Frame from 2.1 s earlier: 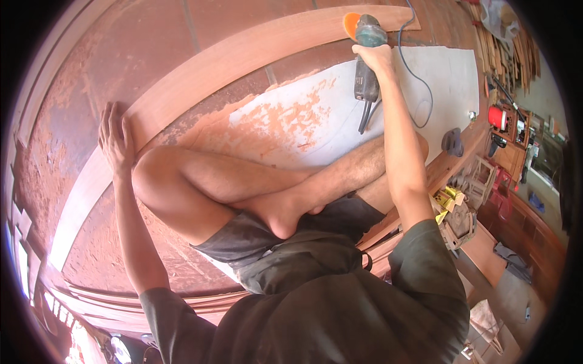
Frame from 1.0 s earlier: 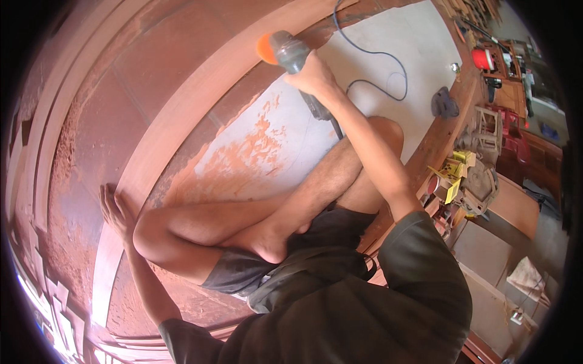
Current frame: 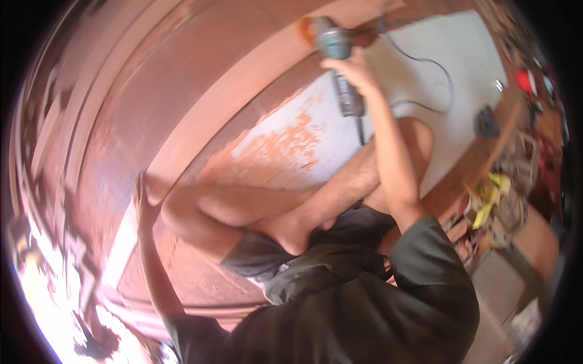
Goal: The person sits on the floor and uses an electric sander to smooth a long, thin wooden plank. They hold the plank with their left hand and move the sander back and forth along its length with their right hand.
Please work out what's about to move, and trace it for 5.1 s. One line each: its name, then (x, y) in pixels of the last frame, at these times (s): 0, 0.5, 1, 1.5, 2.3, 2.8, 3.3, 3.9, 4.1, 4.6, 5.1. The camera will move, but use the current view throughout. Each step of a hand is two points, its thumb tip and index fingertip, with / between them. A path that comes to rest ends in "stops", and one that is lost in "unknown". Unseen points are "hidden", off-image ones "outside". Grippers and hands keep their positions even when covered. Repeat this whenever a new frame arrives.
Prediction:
electric sander with orange disc: (339, 60) (361, 53) (357, 52) (350, 42) (341, 49) (326, 60) (311, 64) (331, 48) (318, 46) (276, 64) (293, 56)
long thin wooden plank: (214, 111) (196, 126) (206, 112) (177, 147) (180, 142) (200, 121) (203, 115) (208, 111) (205, 115) (201, 115) (197, 120)
left hand: (163, 195)/(140, 175) (167, 188)/(145, 171) (207, 141)/(181, 115) (170, 175)/(134, 174) (171, 176)/(133, 187) (167, 180)/(132, 192) stops
right hand: (322, 66)/(332, 57) (347, 48)/(350, 47) (347, 47)/(351, 46) (340, 43)/(355, 35) (325, 52)/(338, 35) (310, 70)/(333, 48) (298, 74)/(321, 50) (313, 53)/(335, 41) (303, 50)/(323, 39) (269, 77)/(281, 60) (280, 67)/(295, 47)

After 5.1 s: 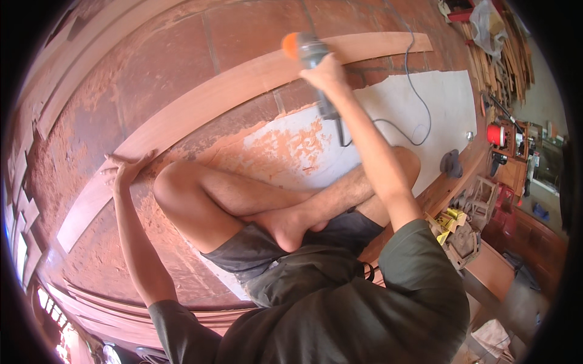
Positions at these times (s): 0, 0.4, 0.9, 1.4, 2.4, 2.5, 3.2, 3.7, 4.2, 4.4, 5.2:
electric sander with orange disc: (317, 70) (320, 77) (287, 95) (286, 99) (301, 92) (285, 96) (298, 95) (295, 95) (330, 91) (318, 90) (371, 81)
long thin wooden plank: (200, 103) (198, 105) (195, 105) (194, 105) (197, 106) (197, 106) (194, 107) (199, 103) (204, 99) (212, 94) (220, 94)
left hand: (150, 155)/(103, 160) (150, 155)/(104, 159) (150, 152)/(104, 160) (141, 149)/(105, 159) (118, 153)/(104, 155) unknown
right hand: (305, 76)/(320, 63) (307, 87)/(327, 67) (282, 105)/(303, 81) (284, 110)/(307, 88) (293, 102)/(313, 82) (283, 106)/(302, 85) (290, 102)/(314, 80) (288, 103)/(309, 83) (317, 98)/(343, 82) (307, 98)/(329, 82) (356, 82)/(376, 78)

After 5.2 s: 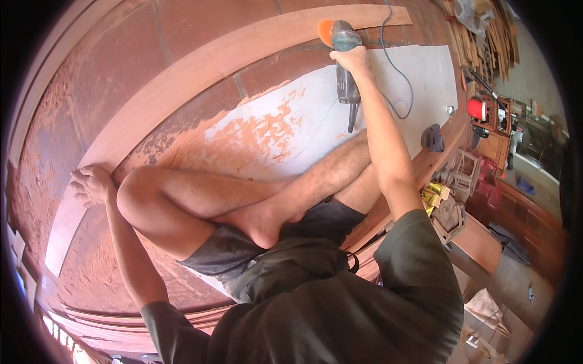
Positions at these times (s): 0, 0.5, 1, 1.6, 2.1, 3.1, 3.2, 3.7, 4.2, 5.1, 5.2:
electric sander with orange disc: (345, 56) (269, 79) (257, 70) (300, 58) (316, 79) (288, 52) (310, 48) (299, 46) (286, 48) (226, 75) (229, 73)
long thin wooden plank: (180, 84) (162, 96) (151, 105) (155, 100) (181, 82) (168, 99) (166, 99) (163, 102) (159, 104) stops
left hand: (81, 169)/(70, 172) (82, 168)/(70, 173) (84, 167)/(71, 173) (114, 176)/(83, 153) (131, 151)/(106, 129) (98, 155)/(87, 152) stops
right hand: (329, 58)/(350, 53) (265, 89)/(290, 65) (247, 82)/(275, 52) (288, 54)/(291, 55) (320, 68)/(303, 72) (274, 57)/(292, 45) (291, 50)/(307, 45) (280, 46)/(295, 43) (269, 50)/(283, 47) (216, 86)/(235, 67) (217, 86)/(235, 67)

